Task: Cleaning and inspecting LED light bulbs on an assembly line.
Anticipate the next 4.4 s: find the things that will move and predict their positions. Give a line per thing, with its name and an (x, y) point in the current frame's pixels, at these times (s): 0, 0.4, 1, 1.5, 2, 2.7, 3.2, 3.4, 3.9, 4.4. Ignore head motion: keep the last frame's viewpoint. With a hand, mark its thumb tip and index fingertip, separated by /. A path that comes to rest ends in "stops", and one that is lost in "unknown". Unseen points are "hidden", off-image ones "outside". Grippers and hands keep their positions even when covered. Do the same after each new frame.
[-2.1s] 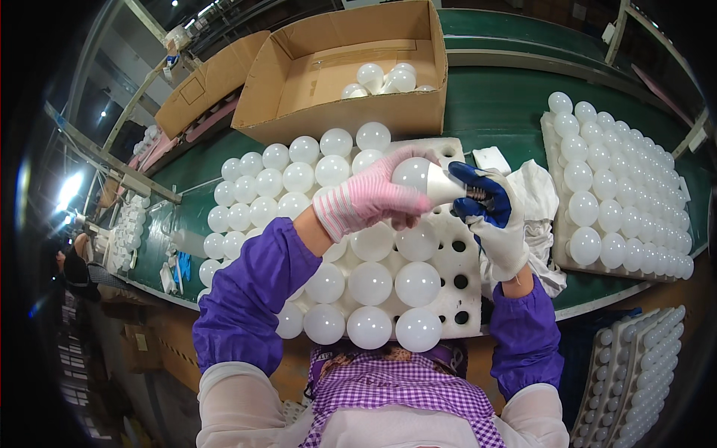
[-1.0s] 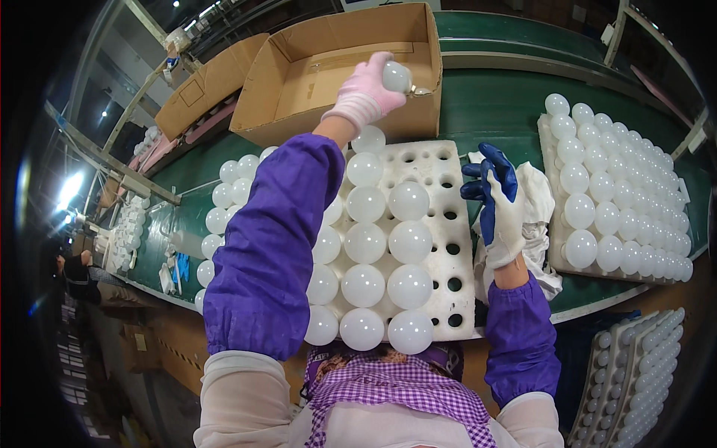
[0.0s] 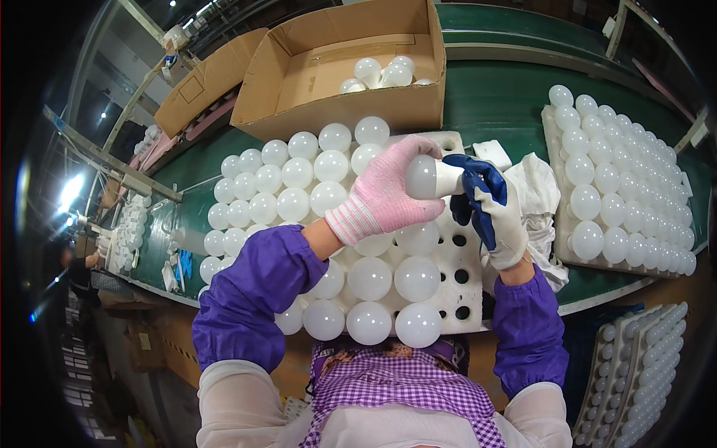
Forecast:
white LED bulb: (432, 178) (432, 178) (427, 172) (429, 160) (424, 163) (430, 160) (421, 172) (422, 165) (422, 164) (424, 159)
left hand: (437, 202)/(437, 154) (444, 187)/(446, 166) (431, 186)/(431, 158) (438, 193)/(433, 134) (422, 143)/(433, 137) (417, 181)/(435, 133) (415, 164)/(425, 143) (418, 185)/(427, 137) (429, 171)/(433, 149) (418, 142)/(432, 151)
right hand: (466, 180)/(455, 164) (466, 182)/(463, 164) (461, 183)/(461, 152) (455, 174)/(460, 147) (444, 179)/(456, 150) (448, 181)/(460, 153) (434, 201)/(445, 169) (442, 187)/(453, 156) (445, 196)/(455, 166) (446, 190)/(465, 139)

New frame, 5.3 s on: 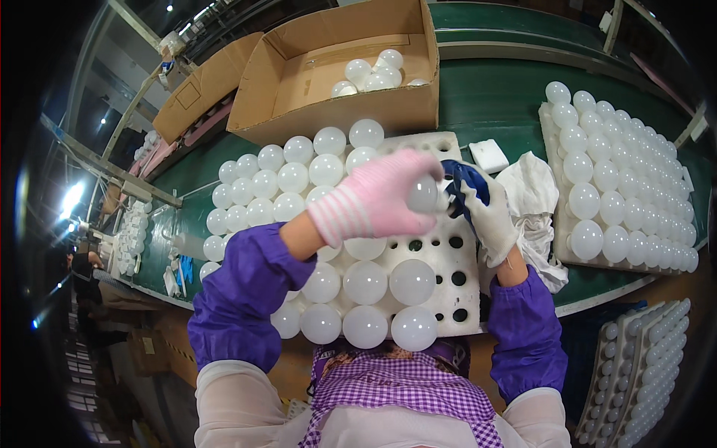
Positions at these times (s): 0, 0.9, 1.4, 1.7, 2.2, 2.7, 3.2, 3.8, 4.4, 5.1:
white LED bulb: (427, 195) (414, 193) (418, 179) (412, 182) (406, 185) (403, 187) (413, 182) (406, 193) (384, 83) (384, 83)
white LED bulb: (412, 282) (412, 282) (412, 282) (412, 282) (412, 282) (412, 282) (412, 282) (412, 282) (411, 293) (417, 201)
left hand: (424, 232)/(426, 194) (418, 225)/(419, 163) (430, 195)/(427, 154) (407, 159)/(422, 164) (397, 200)/(413, 155) (396, 205)/(410, 158) (419, 181)/(430, 180) (415, 179)/(419, 183) (437, 298)/(419, 252) (413, 230)/(413, 176)
right hand: (456, 179)/(449, 163) (444, 201)/(442, 172) (441, 206)/(452, 175) (431, 211)/(440, 173) (429, 215)/(437, 180) (426, 217)/(435, 179) (432, 206)/(447, 168) (433, 209)/(447, 156) (472, 171)/(481, 145) (445, 193)/(435, 183)

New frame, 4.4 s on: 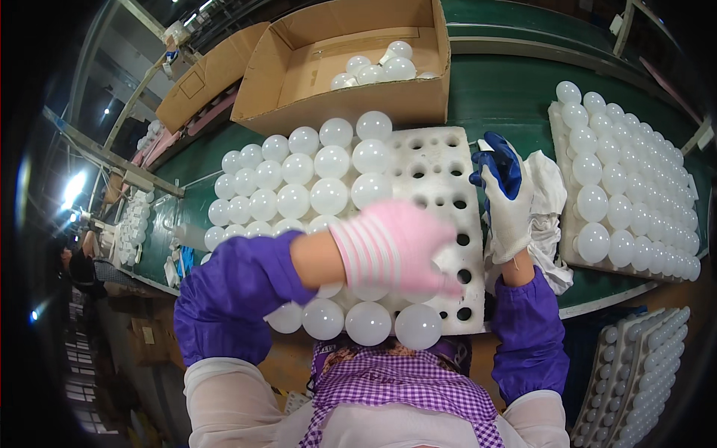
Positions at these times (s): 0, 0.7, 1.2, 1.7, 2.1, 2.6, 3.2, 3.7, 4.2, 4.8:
white LED bulb: (418, 284) (423, 192) (425, 183) (434, 169) (430, 177) (430, 171) (398, 49) (399, 79) stops
white LED bulb: (418, 326) (418, 326) (418, 326) (418, 326) (418, 326) (418, 326) (418, 326) (420, 322) (352, 220) (271, 259)
left hand: (446, 289)/(428, 243) (424, 220)/(426, 165) (426, 217)/(432, 167) (448, 189)/(442, 145) (432, 146)/(442, 155) (423, 194)/(438, 132) (413, 69)/(393, 30) (400, 333)/(437, 307) (350, 260)/(349, 188) (286, 292)/(300, 228)
right hand: (483, 164)/(491, 138) (457, 183)/(445, 174) (447, 201)/(455, 168) (458, 189)/(466, 161) (443, 204)/(454, 170) (446, 199)/(457, 162) (482, 166)/(482, 138) (476, 164)/(473, 148) (404, 209)/(382, 203) (304, 267)/(313, 227)

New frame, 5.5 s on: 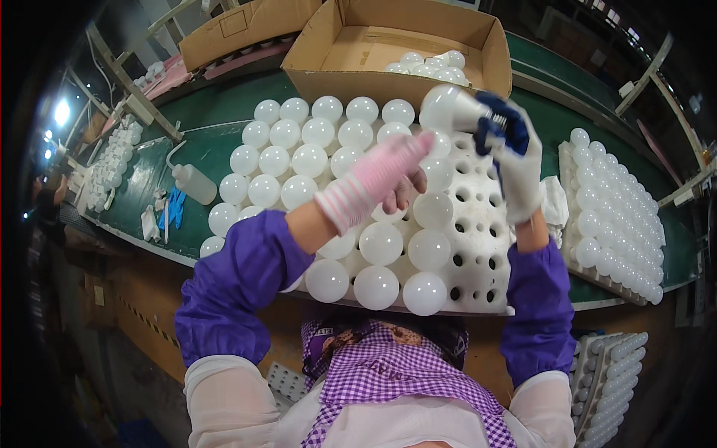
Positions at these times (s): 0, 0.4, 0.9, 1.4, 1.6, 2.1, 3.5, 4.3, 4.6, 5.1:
white LED bulb: (451, 111) (480, 79) (471, 81) (471, 81) (471, 81) hidden hidden hidden hidden hidden
white LED bulb: (425, 293) (426, 294) (406, 190) (406, 186) (404, 190) (488, 78) (480, 80) hidden hidden hidden
white LED bulb: (429, 250) (429, 250) (429, 250) (429, 250) (429, 250) (435, 246) (421, 178) (502, 76) stops
white LED bulb: (434, 211) (434, 211) (434, 211) (434, 211) (434, 211) (434, 211) (434, 211) (445, 192) (431, 163) (422, 175)
left hand: (423, 135)/(429, 170) (405, 314)/(436, 297) (403, 225)/(399, 166) (408, 213)/(412, 160) (416, 180)/(414, 162) (438, 264)/(455, 242) (432, 170)/(430, 159) (454, 194)/(464, 160) (454, 170)/(454, 123) (442, 182)/(442, 160)
right hand: (489, 139)/(487, 99) (485, 105)/(487, 89) (444, 187)/(427, 179) (438, 201)/(433, 174) (432, 201)/(438, 165) (498, 78)/(511, 65) (449, 187)/(452, 161) (490, 113)/(493, 94) (485, 151)/(468, 141) (461, 179)/(469, 151)

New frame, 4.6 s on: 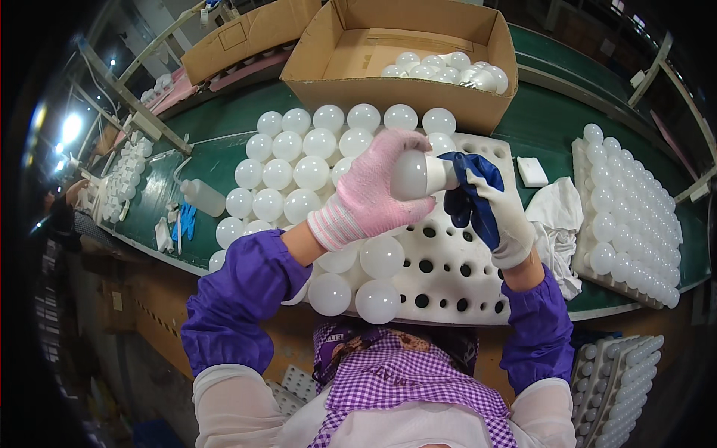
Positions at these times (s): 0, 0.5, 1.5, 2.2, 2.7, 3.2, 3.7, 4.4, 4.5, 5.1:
white LED bulb: (423, 176) (410, 193) (460, 58) (445, 58) stops
white LED bulb: hidden hidden (460, 175) (434, 168) (422, 194) (440, 196) (450, 182) (489, 46) (464, 49) (464, 49)
white LED bulb: (439, 146) (439, 146) (439, 146) (439, 146) (439, 146) (439, 146) (439, 146) (446, 153) (441, 152) (425, 160)
left hand: (427, 197)/(425, 145) (407, 217)/(416, 185) (445, 200)/(466, 179) (446, 199)/(435, 151) (409, 137)/(433, 167) (441, 223)/(443, 165) (453, 204)/(456, 152) (453, 158)/(467, 128) (431, 161)/(453, 143) (434, 190)/(429, 129)
right hand: (465, 172)/(447, 161) (434, 208)/(440, 177) (484, 89)/(493, 69) (463, 187)/(460, 155) (450, 205)/(459, 172) (474, 199)/(468, 176) (484, 185)/(472, 167) (493, 67)/(504, 46) (482, 82)/(490, 58) (461, 168)/(449, 153)

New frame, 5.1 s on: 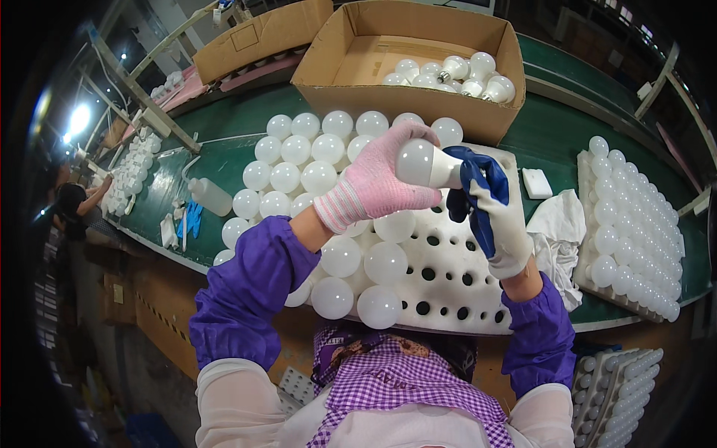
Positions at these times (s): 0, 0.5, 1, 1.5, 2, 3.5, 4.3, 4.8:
white LED bulb: (429, 166) (415, 182) (409, 181) (403, 182) (408, 166) (378, 123) (413, 26) (413, 26)
white LED bulb: (446, 132) (446, 132) (446, 132) (446, 132) (446, 132) hidden (436, 124) (462, 151)
left hand: (436, 196)/(433, 137) (422, 222)/(422, 156) (426, 213)/(420, 160) (398, 169)/(418, 160) (432, 203)/(425, 147) (358, 104)/(402, 137) (431, 119)/(444, 97) (459, 182)/(453, 122)
right hand: (462, 175)/(452, 160) (454, 200)/(450, 166) (454, 189)/(444, 163) (445, 195)/(443, 166) (444, 172)/(431, 164) (427, 129)/(430, 104) (467, 145)/(468, 129) (488, 154)/(455, 172)

